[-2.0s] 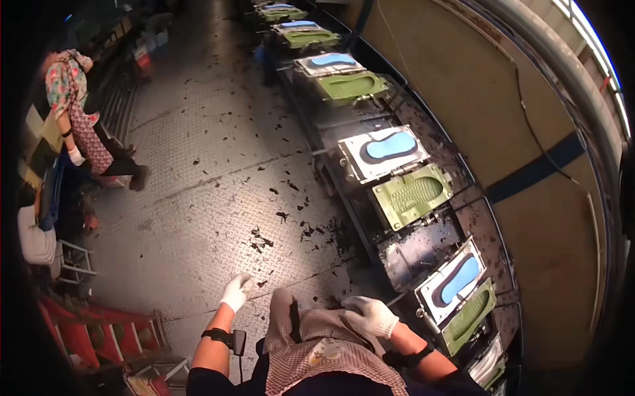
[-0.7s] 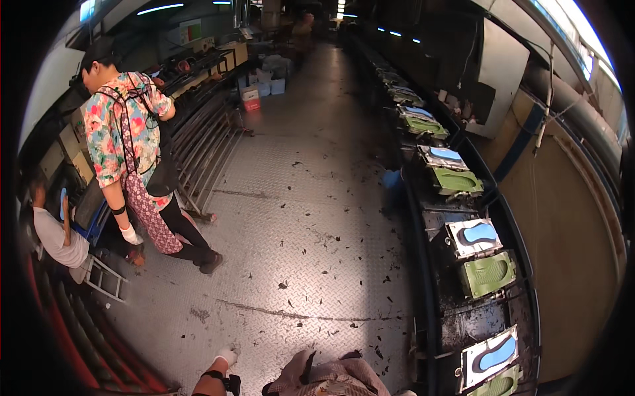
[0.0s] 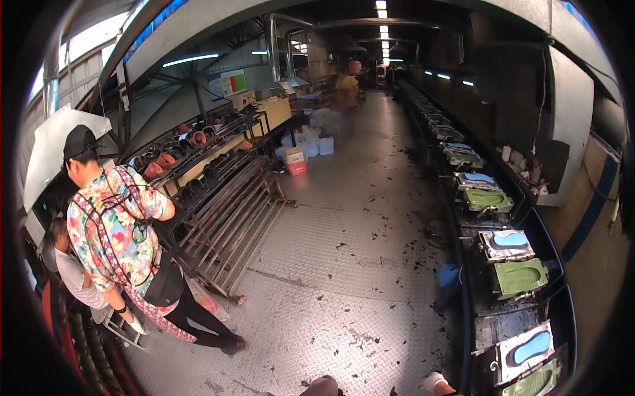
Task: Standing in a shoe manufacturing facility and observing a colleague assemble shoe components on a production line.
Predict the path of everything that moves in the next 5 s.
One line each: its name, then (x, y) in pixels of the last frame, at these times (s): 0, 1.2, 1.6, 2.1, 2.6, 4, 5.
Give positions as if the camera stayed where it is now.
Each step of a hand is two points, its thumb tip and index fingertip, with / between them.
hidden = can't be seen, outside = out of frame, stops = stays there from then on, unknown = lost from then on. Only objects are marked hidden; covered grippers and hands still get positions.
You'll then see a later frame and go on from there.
left hand: outside (304, 259)/(306, 259) (303, 189)/(303, 194) (307, 184)/(307, 186) (302, 159)/(301, 162) (310, 131)/(309, 134) (313, 131)/(313, 132)
right hand: (421, 375)/(419, 376) (385, 208)/(387, 211) (378, 217)/(379, 219) (368, 171)/(370, 174) (349, 158)/(351, 161) (325, 138)/(327, 142) (321, 143)/(322, 145)

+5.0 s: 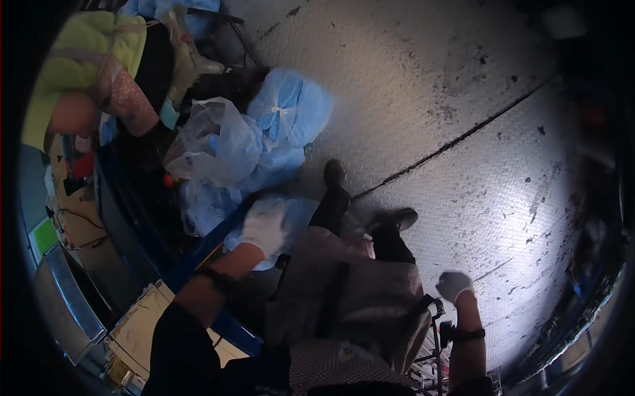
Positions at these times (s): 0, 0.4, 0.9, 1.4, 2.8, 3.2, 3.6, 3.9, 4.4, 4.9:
left hand: (293, 234)/(290, 219) (335, 239)/(339, 225) (335, 241)/(338, 235) (331, 232)/(330, 225) (378, 235)/(375, 233) (348, 228)/(345, 226) (331, 221)/(329, 219) (324, 221)/(320, 221) (344, 225)/(339, 220) (344, 222)/(340, 214)
right hand: (435, 283)/(441, 280) (368, 210)/(369, 203) (374, 205)/(376, 196) (412, 220)/(413, 211) (438, 268)/(440, 263) (428, 260)/(430, 256) (418, 234)/(422, 230) (414, 228)/(420, 224) (435, 252)/(436, 244) (417, 254)/(424, 246)

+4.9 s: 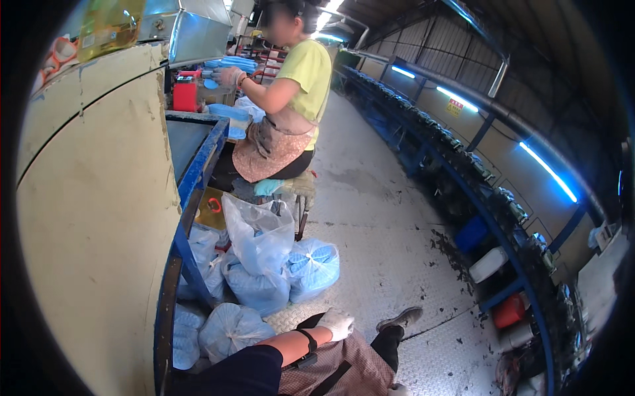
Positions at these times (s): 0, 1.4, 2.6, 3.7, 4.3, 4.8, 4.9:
left hand: (351, 328)/(347, 324) (346, 324)/(347, 320) (349, 329)/(351, 322) (349, 327)/(347, 325) (348, 327)/(343, 325) (362, 339)/(354, 334) (360, 338)/(353, 334)
right hand: (384, 388)/(386, 387) (349, 374)/(349, 371) (355, 371)/(359, 371) (354, 372)/(360, 369) (369, 385)/(373, 380) (433, 355)/(434, 353) (422, 361)/(428, 355)

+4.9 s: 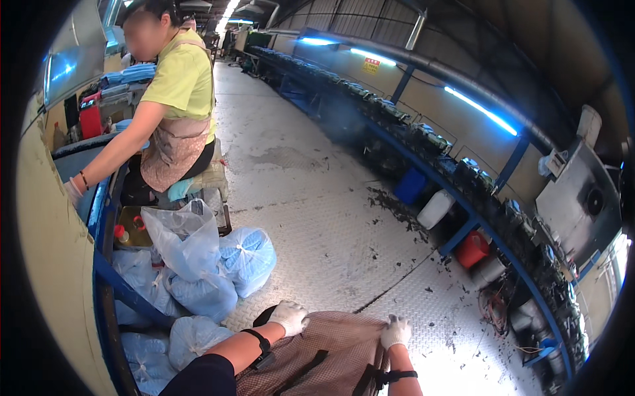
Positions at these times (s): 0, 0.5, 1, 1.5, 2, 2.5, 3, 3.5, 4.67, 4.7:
left hand: (309, 321)/(302, 318) (296, 310)/(289, 311) (291, 306)/(285, 309) (303, 318)/(293, 314) (307, 321)/(300, 315) (304, 316)/(292, 315) (305, 321)/(294, 316) (310, 322)/(300, 319) (304, 320)/(293, 319) (306, 321)/(294, 321)
right hand: (386, 327)/(391, 320) (347, 334)/(349, 334) (340, 330)/(343, 332) (355, 332)/(356, 333) (357, 337)/(356, 339) (351, 336)/(355, 338) (354, 339)/(357, 340) (359, 341)/(361, 342) (352, 341)/(353, 344) (353, 343)/(353, 347)

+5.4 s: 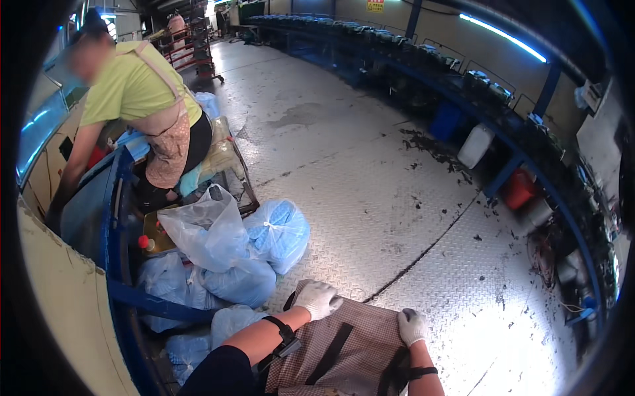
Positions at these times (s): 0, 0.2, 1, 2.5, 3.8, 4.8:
left hand: (342, 298)/(333, 295) (346, 300)/(338, 297) (344, 299)/(335, 297) (346, 299)/(336, 296) (194, 218)/(216, 200) (132, 226)/(139, 190)

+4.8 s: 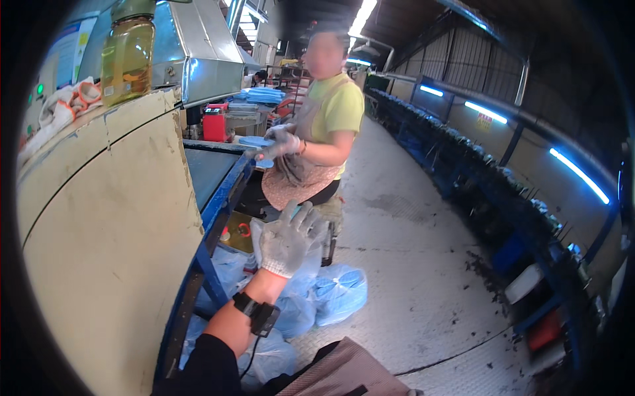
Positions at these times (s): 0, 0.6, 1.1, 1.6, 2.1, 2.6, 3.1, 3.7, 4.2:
left hand: (274, 221)/(296, 201) (282, 231)/(312, 214) (368, 324)/(371, 312) (366, 360)/(368, 351) (366, 354)/(363, 348) stops

